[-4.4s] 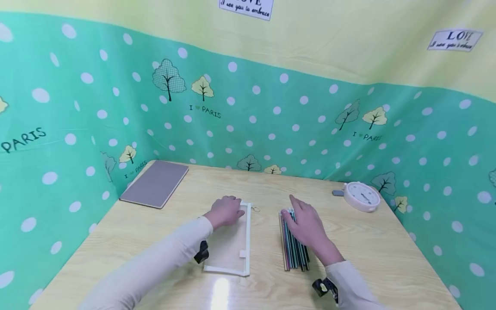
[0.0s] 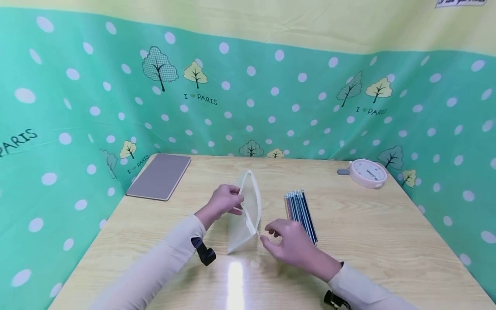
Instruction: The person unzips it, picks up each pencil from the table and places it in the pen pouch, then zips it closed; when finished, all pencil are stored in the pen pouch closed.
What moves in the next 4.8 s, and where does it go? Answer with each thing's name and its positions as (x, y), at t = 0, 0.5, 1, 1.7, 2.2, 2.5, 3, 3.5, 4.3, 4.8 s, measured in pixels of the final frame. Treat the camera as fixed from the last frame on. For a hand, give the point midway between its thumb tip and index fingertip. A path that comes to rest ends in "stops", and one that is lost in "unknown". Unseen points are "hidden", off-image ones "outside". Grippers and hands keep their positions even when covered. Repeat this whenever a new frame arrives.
black striped pencil: (310, 216) (310, 216) (310, 217) (308, 195) (278, 178) (267, 180) (255, 189) (250, 189) (255, 198) (250, 198)
right hand: (262, 235) (308, 204) (307, 209) (309, 183) (285, 165) (273, 168) (257, 177) (247, 185) (251, 196) (248, 199)

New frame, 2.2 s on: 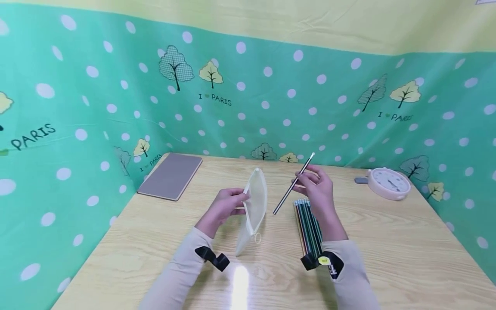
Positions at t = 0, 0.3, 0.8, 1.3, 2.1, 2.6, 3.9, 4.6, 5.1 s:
translucent white zip pen pouch: (253, 211) (252, 211) (252, 210) (252, 210) (259, 217) (260, 219) (259, 213) stops
black striped pencil: (294, 183) (281, 185) (268, 194) (263, 194) (267, 203) (262, 203) hidden hidden hidden
right hand: (300, 170) (287, 173) (270, 181) (259, 189) (263, 201) (259, 204) (320, 216) (319, 222) (322, 219)

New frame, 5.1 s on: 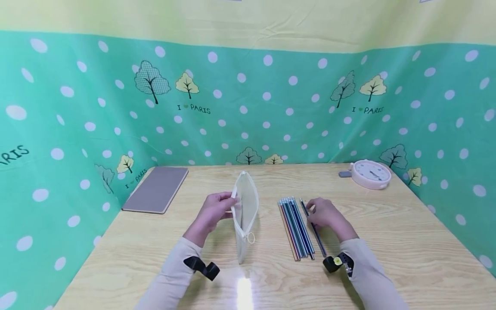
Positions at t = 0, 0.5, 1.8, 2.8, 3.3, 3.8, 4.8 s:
dark blue striped pencil: (313, 228) (313, 196) (266, 196) (259, 200) (253, 206) (243, 216) hidden
right hand: (308, 215) (310, 185) (271, 185) (255, 199) (254, 200) (272, 188) (292, 210)

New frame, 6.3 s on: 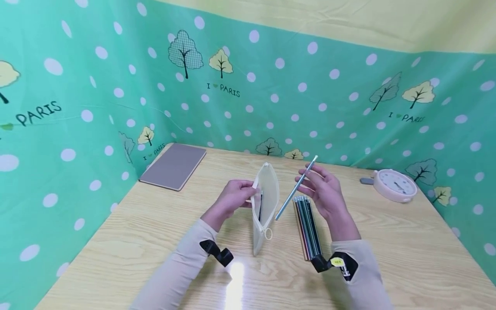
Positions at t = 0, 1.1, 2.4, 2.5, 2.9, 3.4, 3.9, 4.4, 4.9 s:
light blue pencil: (296, 188) (278, 193) (274, 197) (274, 197) (267, 197) hidden hidden hidden hidden
right hand: (304, 169) (280, 182) (273, 189) (273, 188) (272, 189) (279, 185) (308, 196) (311, 216) (312, 216)

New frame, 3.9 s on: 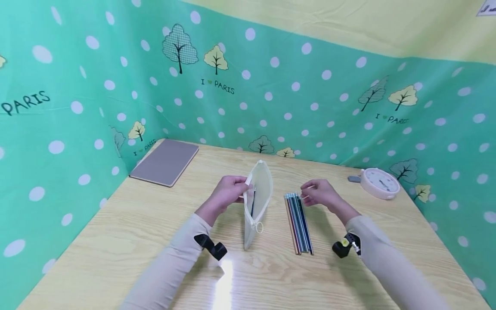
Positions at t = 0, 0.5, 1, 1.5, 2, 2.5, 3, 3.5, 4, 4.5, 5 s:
blue pencil with white eraser: (305, 224) (306, 225) (308, 227) (315, 190) (315, 179) (304, 177) (283, 184) (277, 185) (273, 186) (270, 188) (268, 191)
right hand: (300, 192) (302, 211) (302, 212) (316, 171) (325, 158) (315, 158) (291, 164) (281, 168) (271, 176) (265, 182) (263, 185)

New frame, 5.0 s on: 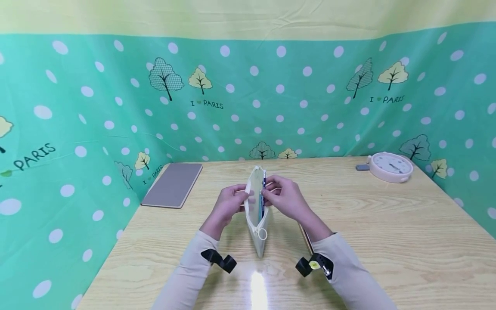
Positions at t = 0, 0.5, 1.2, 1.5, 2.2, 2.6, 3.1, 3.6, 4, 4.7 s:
blue pencil with white eraser: (263, 195) (263, 195) (259, 207) hidden hidden hidden hidden hidden hidden hidden
navy striped pencil with white eraser: (309, 223) (309, 223) (309, 223) (309, 223) (307, 222) (306, 219) (289, 172) (286, 171) (285, 170) (266, 182)
right hand: (259, 190) (259, 190) (272, 178) (289, 182) (301, 207) (301, 202) (296, 153) (298, 151) (297, 151) (272, 164)

